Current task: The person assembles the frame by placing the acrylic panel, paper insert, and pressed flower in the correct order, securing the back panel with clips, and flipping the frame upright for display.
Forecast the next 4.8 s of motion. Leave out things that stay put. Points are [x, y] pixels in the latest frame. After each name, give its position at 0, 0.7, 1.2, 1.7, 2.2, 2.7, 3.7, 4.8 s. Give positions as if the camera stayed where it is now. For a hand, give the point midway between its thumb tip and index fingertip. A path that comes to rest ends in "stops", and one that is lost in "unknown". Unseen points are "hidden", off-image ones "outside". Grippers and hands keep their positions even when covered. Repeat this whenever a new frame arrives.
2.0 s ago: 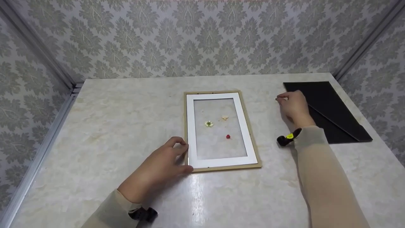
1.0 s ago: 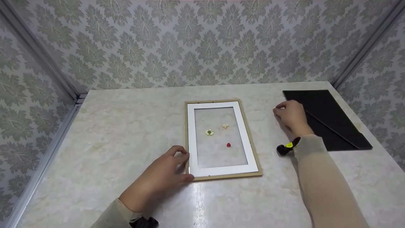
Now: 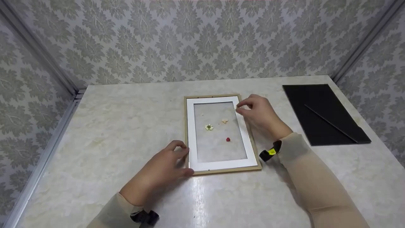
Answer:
white pressed flower: [236, 109] [213, 141] [214, 146] stops
black back panel with stand: [325, 113] [325, 113] [325, 113] [325, 113] [325, 113] [320, 113] [308, 112] [305, 107]
right hand: [233, 107] [210, 140] [211, 137] [251, 117] [318, 106] [337, 121] [328, 116] [330, 108]

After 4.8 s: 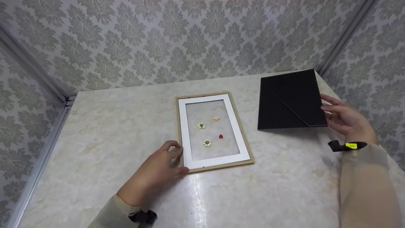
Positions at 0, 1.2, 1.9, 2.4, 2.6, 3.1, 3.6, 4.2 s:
black back panel with stand: [291, 101] [250, 101] [218, 116] [212, 127] stops
right hand: [315, 100] [276, 99] [244, 112] [237, 122] [236, 122] [234, 124] [233, 129] [230, 132]

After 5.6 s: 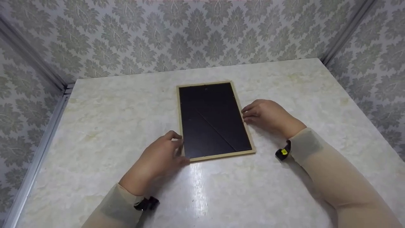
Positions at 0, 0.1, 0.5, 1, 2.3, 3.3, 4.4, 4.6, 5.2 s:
left hand: [184, 152] [183, 152] [184, 151] [184, 156] [181, 159] [198, 148] [195, 158] stops

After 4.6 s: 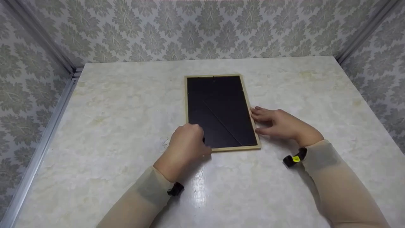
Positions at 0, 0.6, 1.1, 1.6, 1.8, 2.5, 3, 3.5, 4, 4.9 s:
left hand: [199, 149] [199, 147] [199, 145] [181, 116] [183, 116] [186, 115] [185, 114] [185, 115] [185, 115] [185, 125]

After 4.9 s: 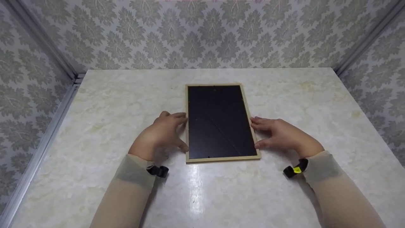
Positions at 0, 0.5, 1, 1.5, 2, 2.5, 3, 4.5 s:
black back panel with stand: [220, 120] [225, 122] [225, 122] [228, 122] [227, 122] [227, 122] [227, 122] [229, 126]
wooden picture frame with white mat: [220, 121] [225, 123] [225, 123] [228, 123] [227, 122] [227, 122] [227, 122] [229, 127]
left hand: [185, 133] [195, 134] [197, 134] [198, 133] [197, 133] [196, 133] [197, 133] [201, 138]
right hand: [249, 134] [251, 130] [215, 135] [197, 129] [195, 129] [194, 129] [195, 129] [198, 112]

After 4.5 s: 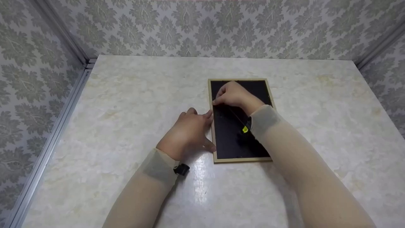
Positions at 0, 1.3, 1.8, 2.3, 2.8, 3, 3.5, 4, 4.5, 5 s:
black back panel with stand: [243, 118] [251, 127] stops
wooden picture frame with white mat: [243, 119] [251, 127] stops
left hand: [213, 130] [215, 141] [218, 139] stops
right hand: [211, 102] [232, 85] [229, 89] [228, 89] [229, 89] [229, 89] [229, 89] [244, 87] stops

